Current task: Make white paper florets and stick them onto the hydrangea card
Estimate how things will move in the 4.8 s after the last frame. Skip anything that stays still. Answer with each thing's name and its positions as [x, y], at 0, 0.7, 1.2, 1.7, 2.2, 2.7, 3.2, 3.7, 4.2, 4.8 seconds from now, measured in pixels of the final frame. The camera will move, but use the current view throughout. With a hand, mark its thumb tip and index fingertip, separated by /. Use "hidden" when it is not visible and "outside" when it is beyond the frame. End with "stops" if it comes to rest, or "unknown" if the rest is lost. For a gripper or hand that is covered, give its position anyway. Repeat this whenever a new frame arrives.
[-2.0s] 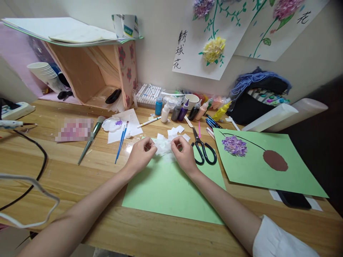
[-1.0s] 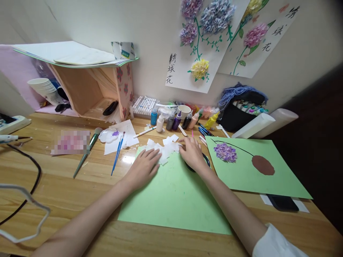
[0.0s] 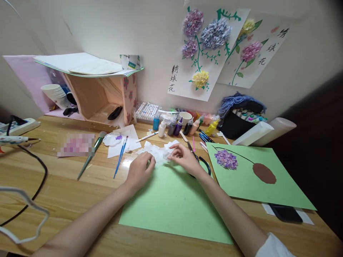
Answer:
left hand: [154, 158]/[153, 164] [160, 171]/[165, 172] [161, 165]/[163, 168] [161, 161]/[161, 163] [160, 161]/[163, 162] [159, 160]/[162, 164] [160, 161]/[161, 166] [160, 165]/[161, 167] [160, 163]/[161, 168] [161, 166]/[161, 168]
right hand: [169, 157]/[170, 149] [172, 158]/[171, 159] [170, 156]/[167, 159] [164, 162]/[160, 160] [164, 163]/[159, 158] [164, 164]/[158, 159] [164, 164]/[158, 160] [163, 164]/[159, 163] [162, 165]/[160, 163] [164, 163]/[161, 164]

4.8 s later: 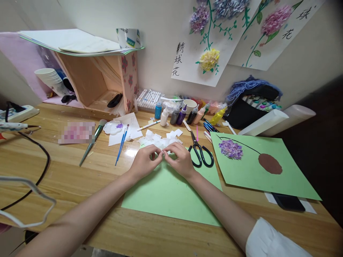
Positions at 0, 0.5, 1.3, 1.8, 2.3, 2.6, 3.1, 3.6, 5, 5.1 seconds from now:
left hand: [162, 154]/[162, 157] [162, 154]/[162, 158] [157, 151]/[157, 155] [157, 150]/[158, 150] [156, 150]/[159, 151] [156, 150]/[158, 152] [159, 148]/[160, 151] [159, 149]/[162, 149] [161, 152]/[162, 151] [162, 153]/[162, 152]
right hand: [166, 151]/[163, 152] [166, 152]/[164, 153] [174, 144]/[172, 142] [171, 144]/[169, 137] [167, 146]/[164, 140] [169, 144]/[165, 137] [167, 149]/[160, 147] [168, 147]/[167, 147] [166, 149]/[166, 152] [165, 150]/[164, 152]

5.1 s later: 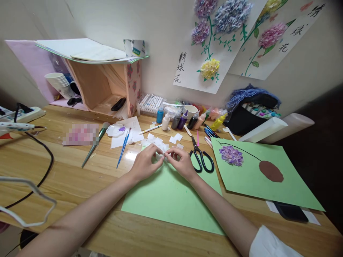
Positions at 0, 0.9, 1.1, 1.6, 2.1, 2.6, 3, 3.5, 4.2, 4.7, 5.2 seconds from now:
left hand: [163, 157]/[163, 156] [160, 156]/[160, 159] [158, 154]/[158, 158] [156, 151]/[158, 155] [162, 154]/[163, 156] [164, 157]/[163, 159] [162, 155]/[160, 158] [161, 155]/[162, 158] [152, 151]/[153, 153] [150, 148]/[151, 143] [158, 154]/[159, 155]
right hand: [166, 154]/[165, 156] [166, 157]/[166, 159] [168, 154]/[169, 156] [178, 147]/[178, 146] [165, 155]/[163, 156] [166, 155]/[165, 157] [170, 152]/[169, 155] [168, 154]/[169, 157] [174, 149]/[174, 151] [176, 149]/[177, 150] [176, 150]/[176, 150]

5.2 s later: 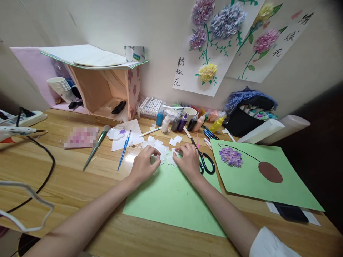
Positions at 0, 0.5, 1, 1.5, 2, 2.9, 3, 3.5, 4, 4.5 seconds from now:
right hand: [176, 152]/[177, 152] [177, 149]/[176, 151] [168, 156]/[166, 156] [168, 157]/[166, 157] [168, 157]/[165, 157] [167, 157]/[165, 157] [167, 158]/[164, 158] [167, 157]/[165, 157] [165, 159]/[164, 158] [169, 156]/[168, 158]

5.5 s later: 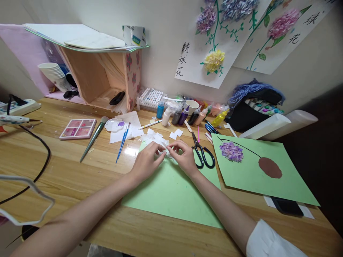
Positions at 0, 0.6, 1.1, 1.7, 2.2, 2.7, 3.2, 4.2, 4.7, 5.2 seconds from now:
pile of white tissue squares: [155, 138] [155, 138] [155, 138] [161, 145] [162, 145] [159, 140] stops
white tissue square: [167, 151] [165, 150] [172, 146] hidden hidden hidden hidden hidden hidden hidden
left hand: [165, 153]/[165, 152] [162, 151]/[162, 153] [154, 148]/[155, 150] [151, 145]/[151, 143] [155, 145]/[157, 146] [159, 147]/[159, 149] [161, 149]/[162, 152] [161, 152]/[162, 153] stops
right hand: [168, 148]/[167, 149] [166, 148]/[166, 150] [175, 143]/[176, 145] [175, 143]/[171, 140] [173, 145]/[167, 137] [169, 151]/[163, 146] [166, 150]/[165, 149] [170, 151]/[173, 154] [177, 145]/[176, 146] [166, 152]/[164, 153]

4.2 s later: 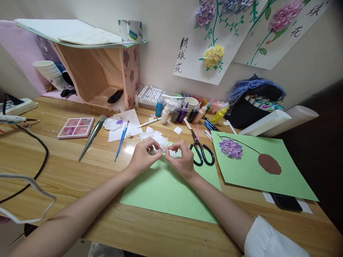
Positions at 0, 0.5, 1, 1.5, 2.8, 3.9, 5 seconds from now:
right hand: [169, 149]/[172, 151] [176, 143]/[175, 143] [165, 150]/[163, 151] [167, 149]/[166, 151] [167, 148]/[166, 148] stops

